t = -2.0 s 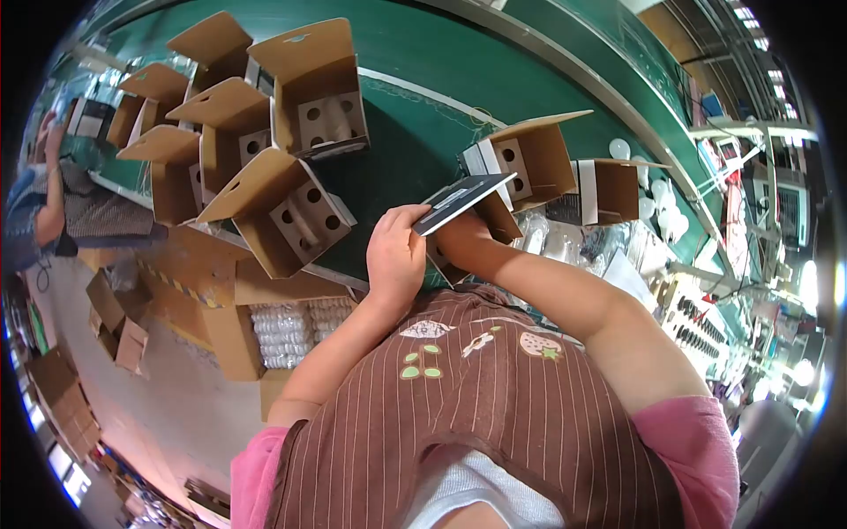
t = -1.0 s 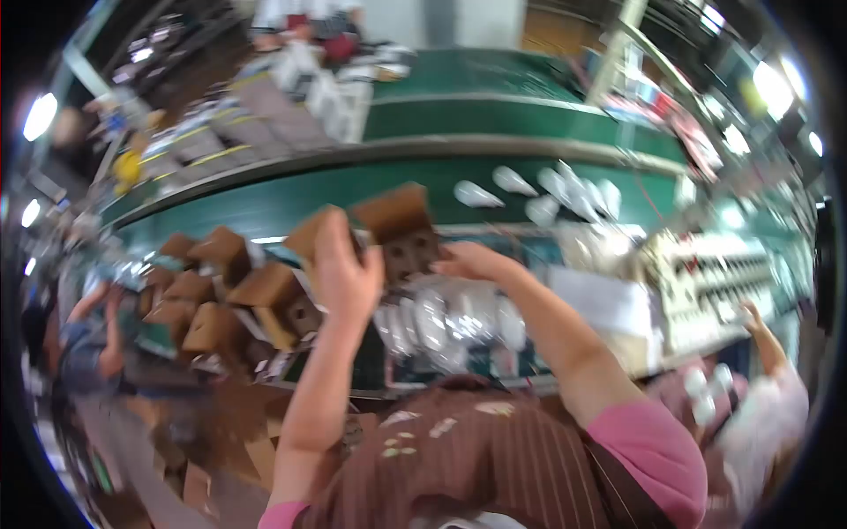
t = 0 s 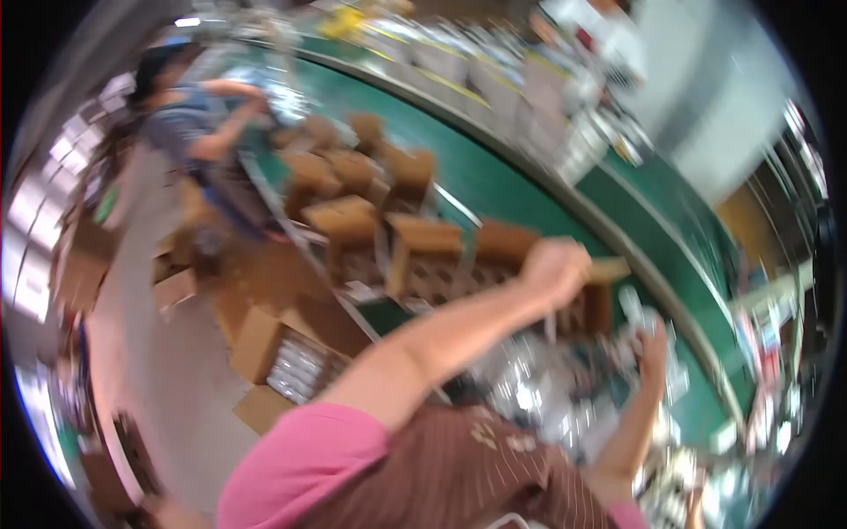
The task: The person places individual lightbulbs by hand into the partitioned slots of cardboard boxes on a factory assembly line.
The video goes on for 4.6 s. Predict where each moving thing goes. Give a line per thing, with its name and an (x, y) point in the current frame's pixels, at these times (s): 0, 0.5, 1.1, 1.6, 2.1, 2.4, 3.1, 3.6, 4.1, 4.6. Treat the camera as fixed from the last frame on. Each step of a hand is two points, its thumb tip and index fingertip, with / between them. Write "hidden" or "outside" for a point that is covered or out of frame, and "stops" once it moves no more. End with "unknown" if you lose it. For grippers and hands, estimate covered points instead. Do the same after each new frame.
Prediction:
open cardboard bulb box: (584, 302) (574, 318) (576, 310) (575, 310) (569, 310) (569, 308) (576, 309) (579, 309) (577, 304) (571, 307)
white lightbulb: (641, 339) (577, 308) (552, 307) stops
white lightbulb: hidden (631, 302) (628, 280) (638, 295) (616, 298) (603, 300) (572, 304) stops
white lightbulb: hidden (623, 323) (623, 323) (623, 323) (623, 323) (623, 323) (630, 320) (588, 327) (551, 332) (551, 332)
white lightbulb: hidden (629, 282) (629, 282) (629, 282) (629, 282) (629, 282) (629, 282) (629, 282) (600, 263) (598, 313)
left hand: (581, 273)/(579, 271) (567, 290)/(565, 286) (554, 286)/(549, 286) (552, 286)/(551, 282) (554, 287)/(556, 282) (553, 284)/(559, 280) (553, 286)/(551, 282) stops
right hand: (637, 333)/(651, 312) (572, 316)/(590, 298) (617, 287)/(617, 283) (636, 302)/(645, 284) (575, 311)/(575, 303) (579, 306)/(579, 299) (629, 333)/(644, 313) (549, 336)/(554, 333) (591, 273)/(599, 265) (586, 336)/(595, 313)

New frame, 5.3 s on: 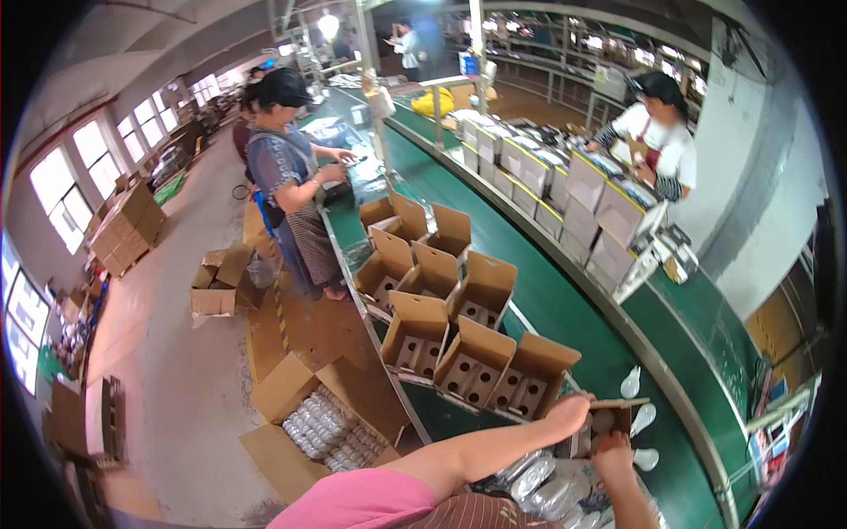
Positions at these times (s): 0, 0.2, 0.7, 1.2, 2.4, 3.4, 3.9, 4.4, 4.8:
open cardboard bulb box: (532, 380) (532, 380) (532, 388) (557, 403) (563, 400) (540, 407) (551, 406) stops
open cardboard bulb box: (602, 427) (604, 430) (607, 330) (561, 287) stops
white lightbulb: (591, 371) (591, 357) (591, 325) (533, 271) stops
white lightbulb: (602, 421) (602, 421) (609, 332) (549, 268) stops
white lightbulb: (586, 391) (586, 376) (586, 341) (540, 285) stops
white lightbulb: (602, 444) (597, 413) (578, 340) (557, 281) stops
white lightbulb: (631, 384) (631, 384) (631, 384) (621, 331) (595, 415) (540, 401) stops
white lightbulb: hidden hidden hidden hidden hidden hidden (607, 386) (584, 387) (567, 388)
left hand: (587, 407)/(592, 405) (589, 405)/(595, 394) (553, 363)/(564, 350) (585, 371)/(583, 371) (566, 380)/(565, 374) (535, 381)/(539, 377) (538, 383)/(536, 380) (548, 383)/(546, 378) (538, 381)/(538, 380)
right hand: (596, 452)/(601, 446) (586, 466)/(592, 458) (597, 358)/(597, 356) (618, 356)/(628, 340) (585, 425)/(607, 400) (572, 348)/(580, 330) (609, 402)/(621, 370) (566, 407)/(566, 401) (598, 358)/(601, 347)

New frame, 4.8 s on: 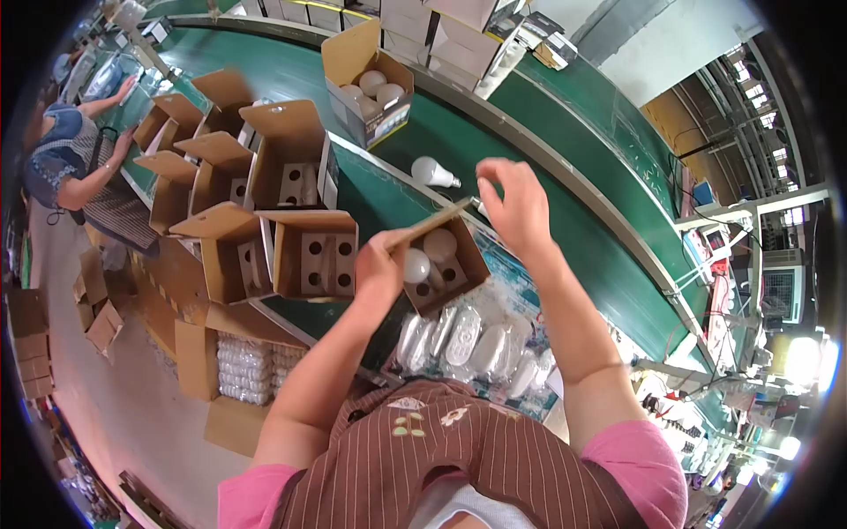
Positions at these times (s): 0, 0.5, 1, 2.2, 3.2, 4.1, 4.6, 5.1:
open cardboard bulb box: (438, 259) (444, 255) (466, 253) (464, 253) (460, 256) (449, 111) (450, 134) (450, 134)
white lightbulb: (414, 266) (414, 266) (414, 266) (414, 266) hidden (440, 116) (359, 76) (359, 76)
white lightbulb: (439, 245) (439, 245) (439, 245) (439, 245) (439, 245) (465, 120) (385, 77) (385, 77)
white lightbulb: (484, 209) (470, 240) (458, 265) (444, 282) (444, 282) (444, 282) (444, 282) hidden
white lightbulb: (431, 173) (498, 192) (551, 195) (521, 163) hidden hidden (458, 137) hidden
left hand: (408, 240)/(409, 235) (413, 238)/(414, 228) (434, 230)/(426, 234) (432, 232)/(433, 224) (432, 227)/(429, 223) (420, 326)/(413, 289) (426, 347)/(405, 310) (464, 339)/(450, 296)
right hand: (484, 187)/(483, 171) (497, 197)/(497, 172) (448, 289)/(452, 252) (518, 183)/(523, 154) (462, 270)/(462, 261) (447, 158)/(441, 150) (554, 370)/(571, 356) (522, 369)/(545, 351)

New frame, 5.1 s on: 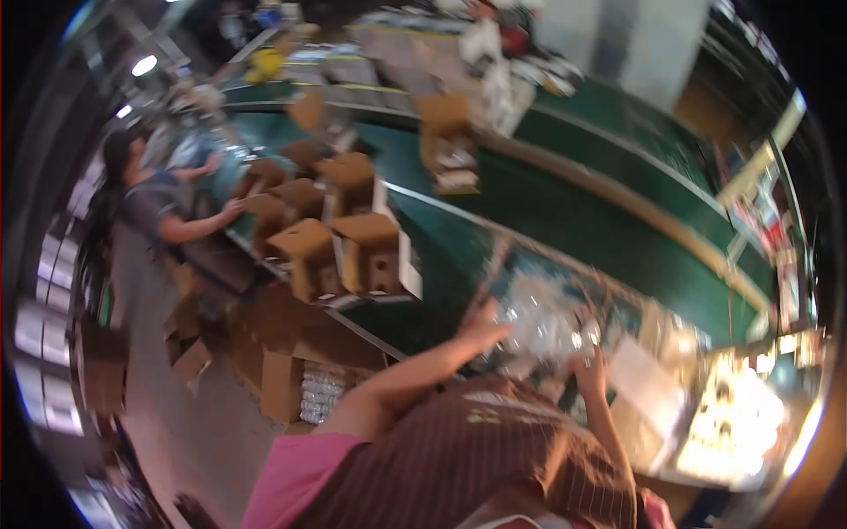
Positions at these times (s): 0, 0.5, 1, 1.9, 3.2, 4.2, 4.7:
left hand: (507, 328)/(493, 293) (455, 335)/(443, 315) (448, 369)/(444, 355) (414, 346)/(421, 328) stops
right hand: (572, 361)/(596, 343) (573, 386)/(574, 372) (516, 382)/(512, 368) (545, 357)/(560, 325) (528, 326)/(545, 296) (525, 331)/(541, 305) (522, 333)/(538, 308)

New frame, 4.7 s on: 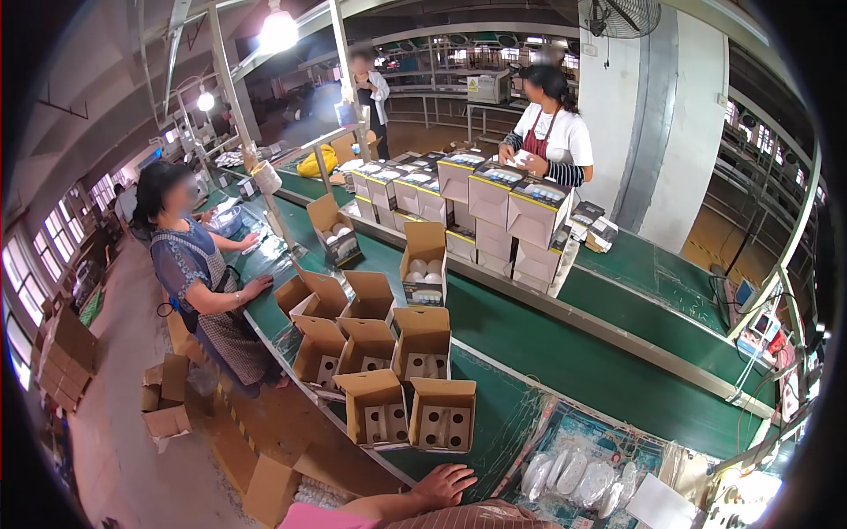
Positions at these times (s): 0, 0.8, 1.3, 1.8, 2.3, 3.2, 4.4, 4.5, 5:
left hand: (460, 490)/(475, 476) (460, 491)/(475, 477) (460, 491)/(476, 477) (462, 491)/(477, 478) (461, 490)/(476, 477) (459, 491)/(472, 478) (474, 490)/(485, 477) (490, 492)/(507, 480) unknown
right hand: (565, 484)/(582, 462) (562, 485)/(578, 465) (561, 483)/(576, 464) (561, 482)/(575, 464) (560, 480)/(573, 464) (553, 475)/(564, 460) (565, 498)/(574, 488) (573, 510)/(582, 501) outside

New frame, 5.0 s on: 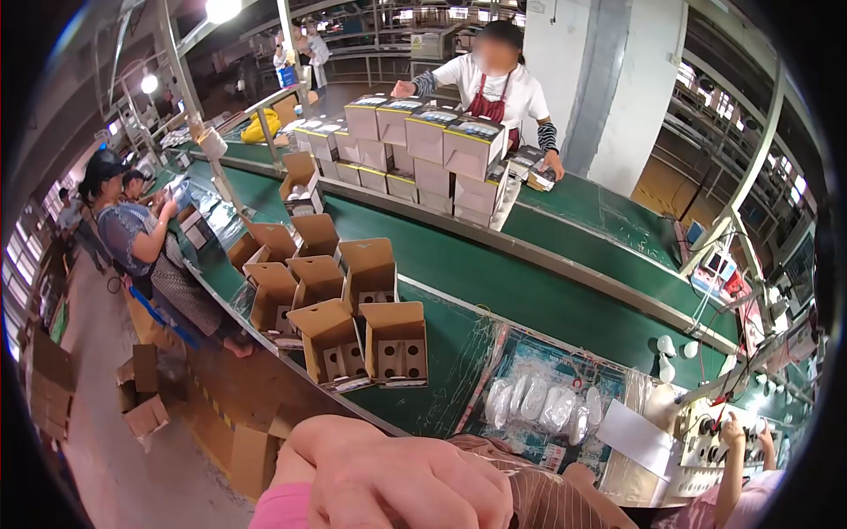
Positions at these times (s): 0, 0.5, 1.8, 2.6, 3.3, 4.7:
pair of cardboard bulb boxes: (453, 143) (453, 143) (453, 142) (529, 231) (521, 339) (526, 330)
left hand: outside outside (398, 111)/(397, 125) (485, 242)/(473, 225) (488, 384)/(469, 362) (588, 413)/(586, 391)
right hand: (563, 482)/(569, 479) (563, 488)/(569, 483) (505, 131)/(504, 146) (576, 266)/(587, 240) (552, 381)/(557, 362) (608, 380)/(604, 356)

